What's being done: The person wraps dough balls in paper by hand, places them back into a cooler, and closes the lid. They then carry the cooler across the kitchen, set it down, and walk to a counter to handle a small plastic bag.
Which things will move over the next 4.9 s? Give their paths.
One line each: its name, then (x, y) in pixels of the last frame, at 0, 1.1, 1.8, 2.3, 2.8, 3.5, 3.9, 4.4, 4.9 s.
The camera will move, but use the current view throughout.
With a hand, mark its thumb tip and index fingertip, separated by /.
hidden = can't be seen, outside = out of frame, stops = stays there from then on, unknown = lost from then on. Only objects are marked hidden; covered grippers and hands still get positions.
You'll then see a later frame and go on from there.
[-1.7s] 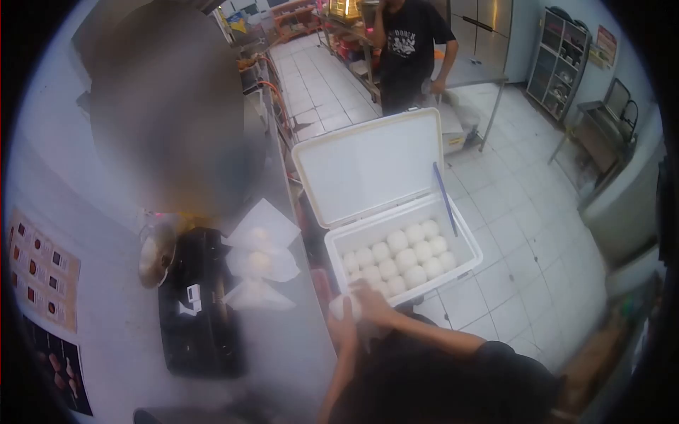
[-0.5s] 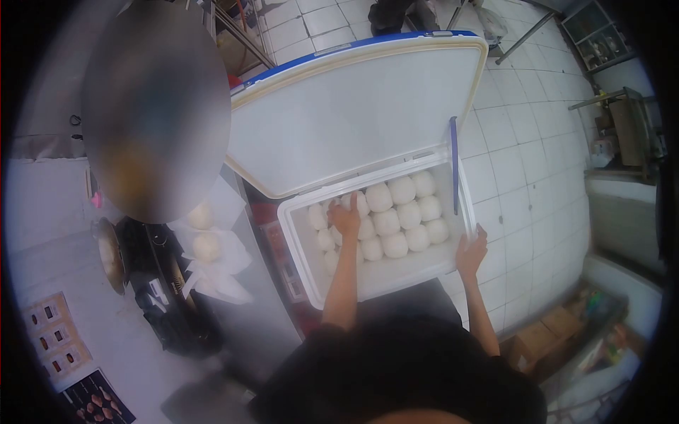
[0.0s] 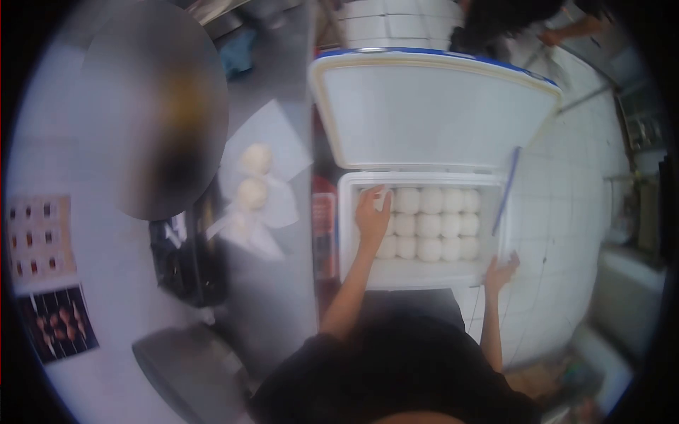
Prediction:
white dough ball: hidden (272, 272) (295, 288) (295, 288) (295, 288) (295, 288) (287, 286) (289, 297) (297, 287)
white wrapping paper: (245, 232) (272, 278) (290, 297) (277, 294) (280, 285) (279, 287) (281, 294) (285, 306) (291, 296)
left hand: (393, 192)/(379, 187) (263, 311)/(263, 314) (311, 347)/(290, 335) (269, 325)/(270, 324) (258, 312)/(260, 310) (293, 314)/(283, 301) (279, 308)/(278, 299) (258, 301)/(252, 298) (279, 313)/(277, 311)
right hand: (492, 252)/(510, 246) (301, 295)/(305, 273) (341, 312)/(325, 313) (306, 292)/(301, 287) (303, 272)/(308, 261) (266, 266)/(241, 257) (280, 292)/(255, 289) (279, 296)/(261, 289) (305, 289)/(294, 288)

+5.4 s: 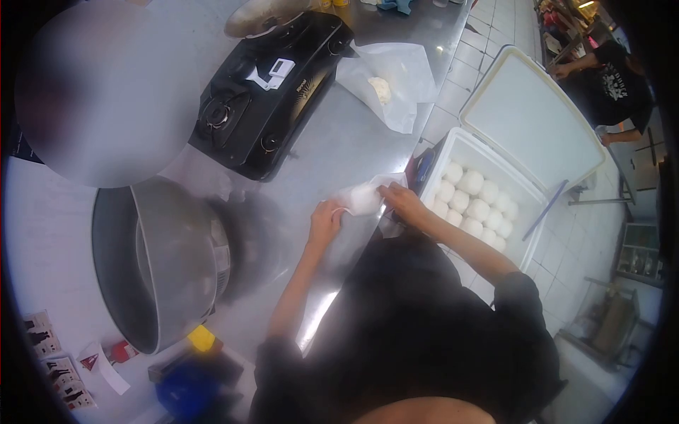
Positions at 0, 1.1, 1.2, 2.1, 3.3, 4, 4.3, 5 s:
white dough ball: (363, 199) (361, 198) (360, 200) (422, 186) (451, 195) hidden hidden hidden
white dough ball: (379, 89) (379, 89) (379, 89) (379, 89) (379, 89) (379, 89) (368, 100) (362, 182)
white wrapping paper: (363, 199) (362, 197) (362, 199) (434, 186) hidden hidden hidden hidden
white wrapping paper: (377, 93) (377, 93) (377, 93) (377, 93) (377, 93) (379, 95) (359, 106) (361, 175)
left hand: (341, 209)/(341, 199) (346, 184)/(346, 181) (346, 189)/(347, 187) (441, 186)/(430, 179) (462, 181)/(456, 187) (419, 95)/(395, 87) (354, 124)/(347, 133) (331, 220)/(330, 210)
right hand: (393, 200)/(378, 186) (378, 199)/(358, 175) (375, 202)/(359, 178) (459, 193)/(461, 186) (524, 251)/(534, 254) (526, 247)/(539, 251) (467, 184)/(484, 174) (407, 208)/(395, 198)

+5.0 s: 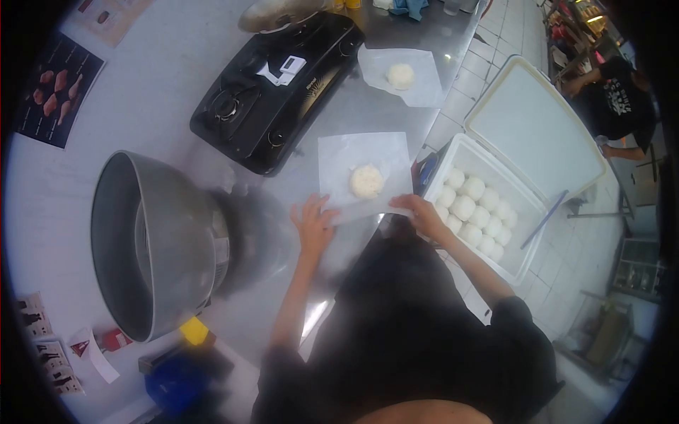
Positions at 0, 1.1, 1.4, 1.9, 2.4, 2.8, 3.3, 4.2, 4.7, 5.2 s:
white dough ball: (366, 181) (361, 168) (361, 168) (361, 168) (361, 168) (354, 170) (359, 173) stops
left hand: (334, 217)/(333, 207) (313, 176)/(315, 181) (373, 203)/(368, 179) (374, 196)/(364, 168) (373, 192)/(364, 167) (375, 192)/(365, 169) (350, 193)/(352, 179) (336, 178)/(343, 175) (339, 186)/(343, 175) (341, 173)/(342, 167)
right hand: (409, 209)/(398, 198) (399, 157)/(404, 154) (398, 157)/(403, 155) (367, 130)/(362, 108) (361, 133)/(349, 122) (369, 158)/(362, 150) (376, 173)/(368, 164) (387, 176)/(379, 165) (387, 180)/(381, 166) (381, 164)/(370, 146)

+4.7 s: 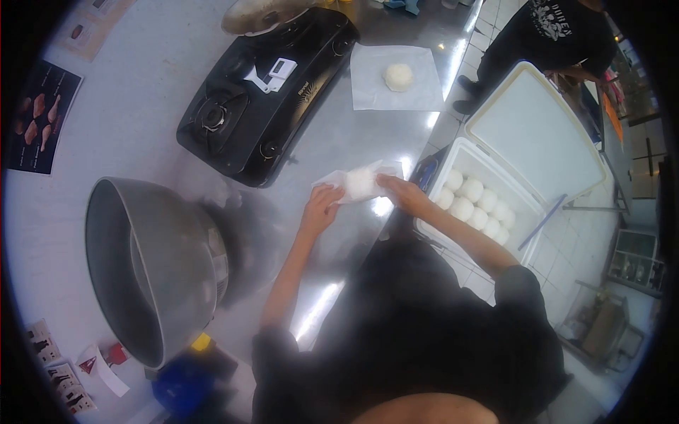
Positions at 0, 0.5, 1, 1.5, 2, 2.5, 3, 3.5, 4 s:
white dough ball: (361, 182) (359, 182) (359, 181) (358, 186) (379, 193) (455, 215) (443, 223) (443, 230) (449, 230)
white wrapping paper: (361, 182) (359, 182) (359, 180) (358, 185) (381, 193) (459, 215) (447, 222) (447, 229) (453, 229)
left hand: (337, 199)/(341, 189) (339, 186)/(339, 179) (338, 180)/(336, 172) (340, 175)/(340, 170) (398, 195)/(381, 185) (465, 202)/(449, 195) (467, 216)/(439, 222) (461, 223)/(442, 217) (457, 231)/(447, 220)
right hand: (387, 191)/(380, 178) (380, 177)/(370, 160) (375, 173)/(360, 146) (377, 192)/(355, 164) (397, 193)/(392, 177) (471, 220)/(480, 209) (517, 249)/(529, 244) (522, 260)/(531, 260) (521, 259)/(532, 259)

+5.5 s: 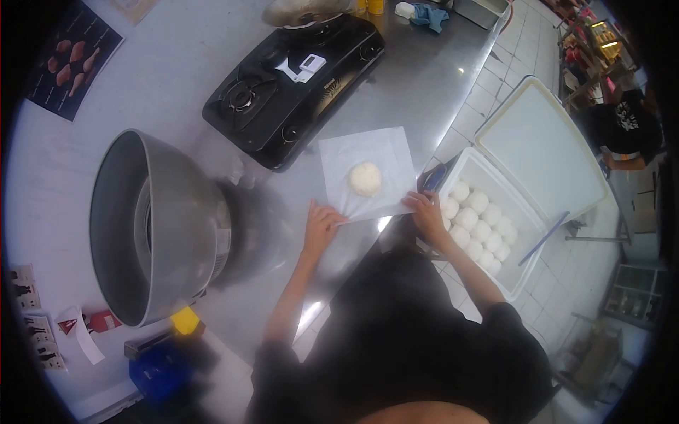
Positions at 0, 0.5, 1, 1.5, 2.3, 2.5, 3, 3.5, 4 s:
left hand: (340, 220)/(344, 218) (327, 173)/(327, 182) (372, 200)/(373, 182) (374, 197)/(371, 173) (358, 194)/(364, 178) (344, 175)/(348, 171) (340, 188)/(347, 181) (340, 175)/(342, 170) (343, 168)/(340, 158)
right hand: (415, 209)/(405, 197) (408, 173)/(412, 167) (405, 174)/(412, 167) (374, 142)/(363, 118) (391, 179)/(385, 174) (394, 182)/(386, 176) (392, 186)/(387, 178) (382, 178)/(377, 157) (376, 167)/(369, 141)

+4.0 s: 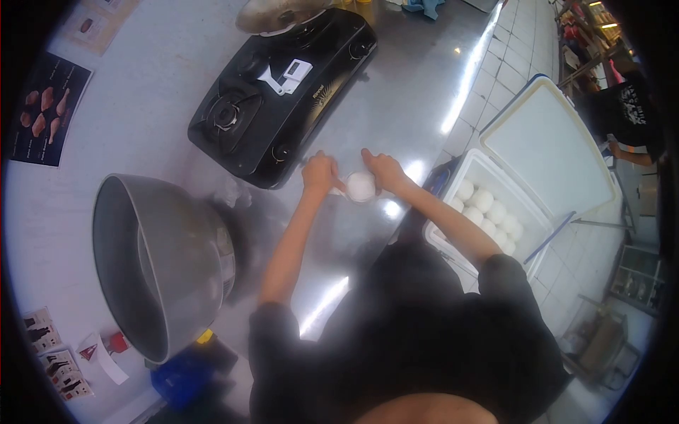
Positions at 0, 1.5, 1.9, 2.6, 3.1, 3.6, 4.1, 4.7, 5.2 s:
white dough ball: (361, 187) (391, 207) (434, 203) (460, 194) (462, 189) hidden hidden hidden hidden
white wrapping paper: (361, 187) (395, 210) (442, 206) (469, 194) (470, 187) hidden hidden hidden hidden
clear plastic scrap: (233, 195) (233, 195) (233, 195) (233, 195) (233, 195) (233, 195) (233, 195) (262, 260) (348, 229)
left hand: (340, 184)/(337, 174) (413, 217)/(393, 197) (453, 198)/(438, 196) (480, 183)/(460, 182) (474, 183)/(466, 171) (492, 202)/(487, 192) (298, 301)/(307, 296) (258, 294)/(270, 281) (346, 206)/(350, 203)
right hand: (376, 180)/(366, 154) (407, 212)/(409, 194) (462, 208)/(466, 196) (501, 216)/(507, 211) (531, 279)/(539, 278) (530, 233)/(543, 229) (306, 190)/(293, 186) (271, 262)/(252, 241) (550, 207)/(570, 200)

